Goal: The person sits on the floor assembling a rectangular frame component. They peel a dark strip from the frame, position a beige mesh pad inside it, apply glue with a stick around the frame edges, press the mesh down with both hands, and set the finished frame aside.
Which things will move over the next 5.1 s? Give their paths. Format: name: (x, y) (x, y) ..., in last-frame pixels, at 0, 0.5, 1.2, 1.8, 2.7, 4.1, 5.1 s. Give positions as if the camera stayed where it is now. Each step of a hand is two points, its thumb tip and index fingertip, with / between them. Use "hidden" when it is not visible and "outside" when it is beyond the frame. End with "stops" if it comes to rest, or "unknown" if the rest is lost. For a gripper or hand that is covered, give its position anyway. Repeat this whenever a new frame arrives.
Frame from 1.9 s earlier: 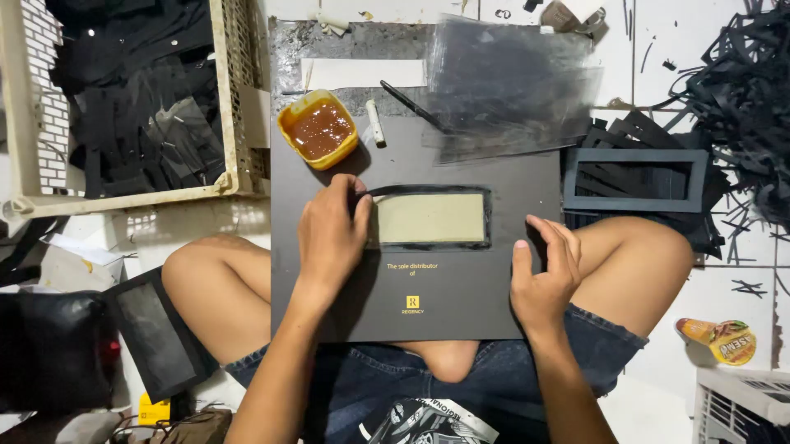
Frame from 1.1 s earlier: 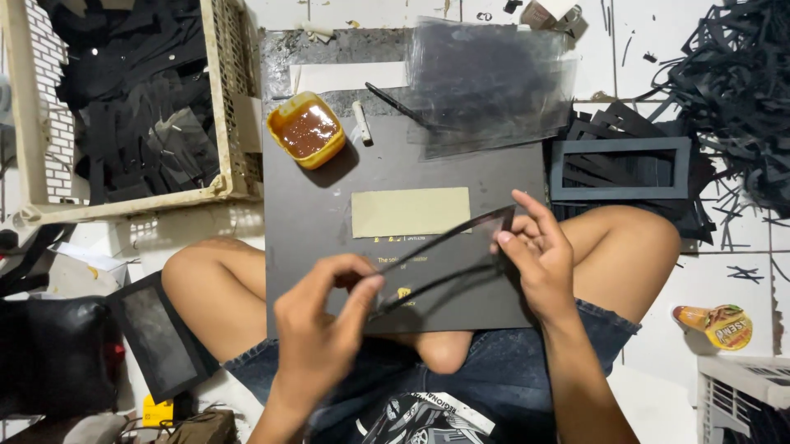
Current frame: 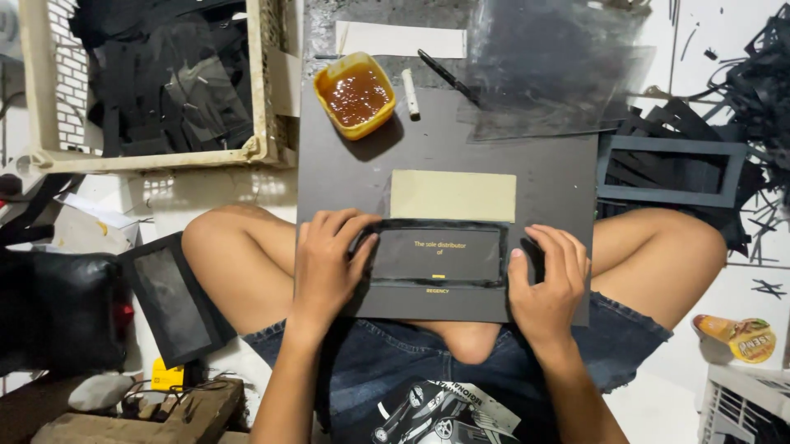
black frame with clear film window: (436, 254) (443, 262) (444, 260) (451, 263) (452, 256) (458, 257) (449, 255)
left hand: (378, 238)/(383, 219) (371, 236)/(378, 218) (381, 230)/(365, 222) (386, 232)/(375, 222) (510, 230)/(510, 219) (433, 226)/(448, 211) (378, 278)/(364, 264)
right hand: (515, 248)/(524, 229) (508, 263)/(511, 243) (404, 278)/(404, 278) (523, 274)/(525, 285) (542, 272)/(546, 281) (530, 315)/(525, 321) (413, 337)/(408, 331)

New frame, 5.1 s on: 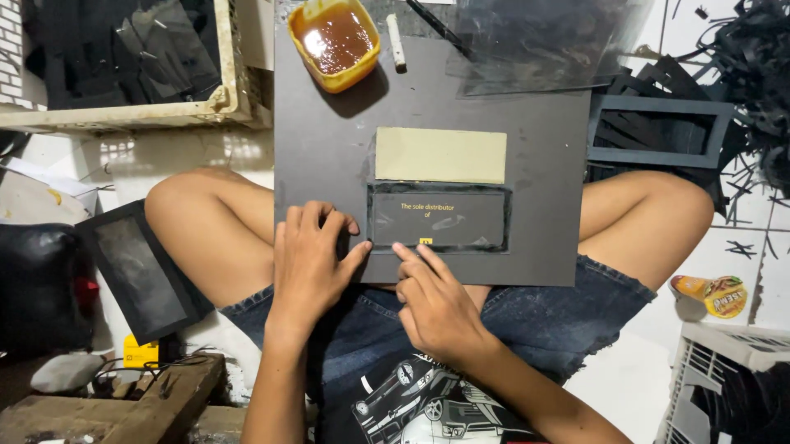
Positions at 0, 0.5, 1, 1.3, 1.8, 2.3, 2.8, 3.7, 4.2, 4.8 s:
black frame with clear film window: (439, 217) (445, 219) (444, 223) (436, 223) (429, 221) (430, 221) (434, 220) (439, 217) (443, 217) (475, 211)
left hand: (365, 244)/(349, 228) (370, 245)/(355, 232) (370, 247)/(373, 222) (361, 230)/(359, 218) (365, 190)/(353, 173) (365, 190)/(351, 174) (365, 192)/(352, 180) (368, 186)/(365, 183) (378, 204)/(374, 188) (409, 230)/(410, 225)
right hand: (404, 302)/(399, 296) (493, 295)/(488, 298) (521, 275)/(521, 278) (437, 247)/(427, 228) (373, 238)/(357, 213) (373, 279)/(357, 255) (386, 240)/(384, 205) (503, 239)/(520, 196) (504, 223)/(525, 183) (547, 221)/(552, 214)

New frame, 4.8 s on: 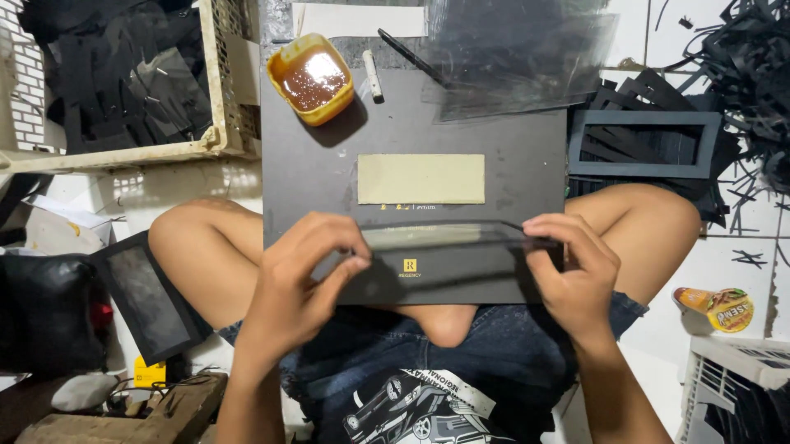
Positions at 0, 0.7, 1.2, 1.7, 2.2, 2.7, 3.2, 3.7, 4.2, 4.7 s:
black frame with clear film window: (442, 238) (424, 267) (420, 264) (426, 263) (428, 265) (425, 260) (427, 259) (422, 267) (416, 257) (416, 262)
left hand: (371, 261)/(370, 258) (346, 267)/(354, 231) (356, 238)/(340, 210) (360, 239)/(345, 212) (344, 222)/(341, 209) (483, 223)/(480, 219) (483, 219)/(477, 215) (356, 212)/(353, 194) (354, 224)/(337, 210) (344, 260)/(331, 250)
right hand: (523, 243)/(525, 236) (490, 256)/(488, 228) (376, 270)/(367, 243) (469, 258)/(463, 235) (510, 258)/(496, 233) (499, 263)/(486, 241) (502, 311)/(487, 288) (449, 288)/(432, 268) (363, 284)/(346, 262) (375, 311)/(355, 288)

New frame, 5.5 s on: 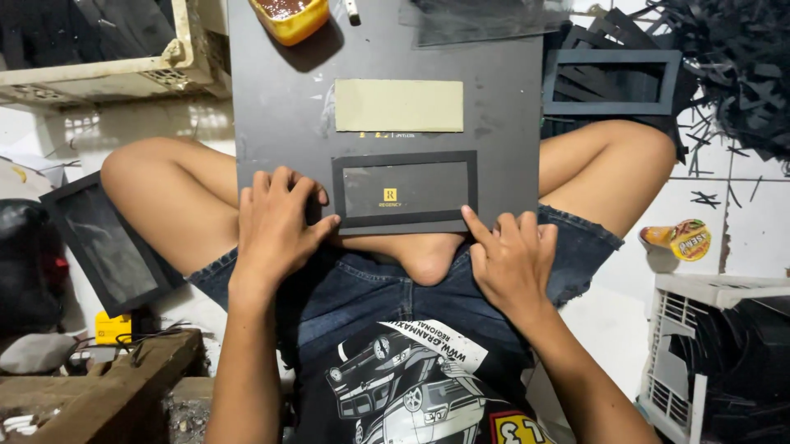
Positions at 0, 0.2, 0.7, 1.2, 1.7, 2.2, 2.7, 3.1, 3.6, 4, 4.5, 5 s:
black frame with clear film window: (405, 190) (405, 189) (407, 188) (409, 197) (332, 170) (93, 232) (125, 244) stops
left hand: (335, 223)/(317, 205) (335, 224)/(317, 205) (342, 190)/(329, 158) (343, 183)/(341, 159) (228, 202)/(231, 193) (88, 319)/(85, 308) (127, 320)/(97, 331) (148, 305)/(115, 313) (148, 305)/(119, 311) (151, 310)/(145, 310) (163, 273)/(142, 262) (332, 165)/(337, 145)
right hand: (482, 240)/(462, 216) (488, 240)/(467, 217) (464, 205)/(477, 173) (473, 202)/(491, 162) (407, 135)/(406, 109) (5, 161)/outside (80, 181)/(67, 183) (81, 172)/(62, 177) (85, 172)/(72, 174) (41, 154)/(31, 153) (176, 195)/(163, 180) (462, 175)/(457, 151)

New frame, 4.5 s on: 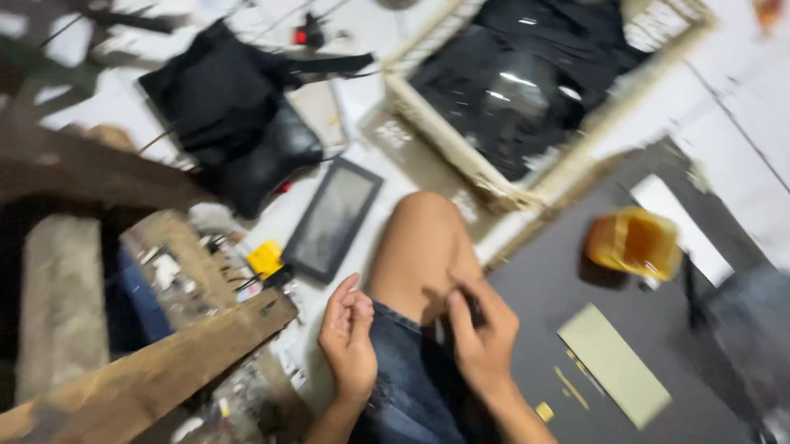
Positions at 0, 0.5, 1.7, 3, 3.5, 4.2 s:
blue-gray open rectangular frame: outside outside outside outside outside (590, 420)
left hand: (366, 304)/(358, 277) (561, 393)/(571, 377) outside outside outside (617, 438)/(618, 419)
right hand: (455, 300)/(455, 279) outside outside outside outside outside

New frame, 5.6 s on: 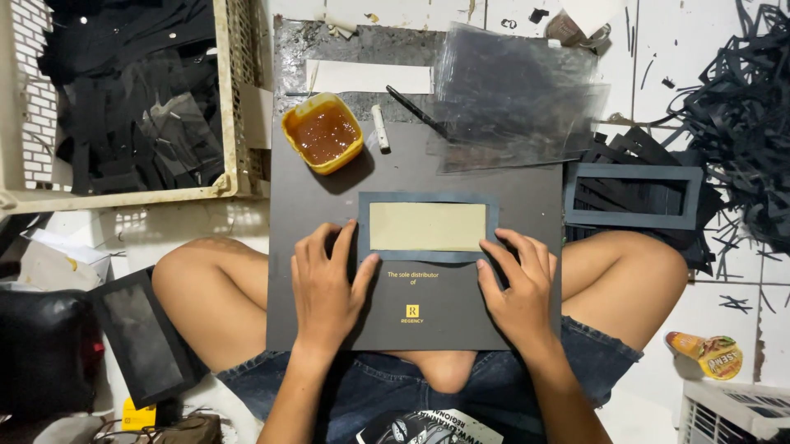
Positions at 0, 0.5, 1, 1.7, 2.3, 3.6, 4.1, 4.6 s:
left hand: (379, 255)/(355, 222) (366, 251)/(354, 224) (361, 237)/(356, 243) (356, 238)/(348, 255) stops
right hand: (479, 258)/(479, 241) (481, 258)/(486, 239) (486, 248)/(493, 225) (497, 232)/(491, 218) (492, 245)/(491, 228) (465, 261)/(462, 251) (462, 266)/(454, 255) (443, 272)/(432, 256)

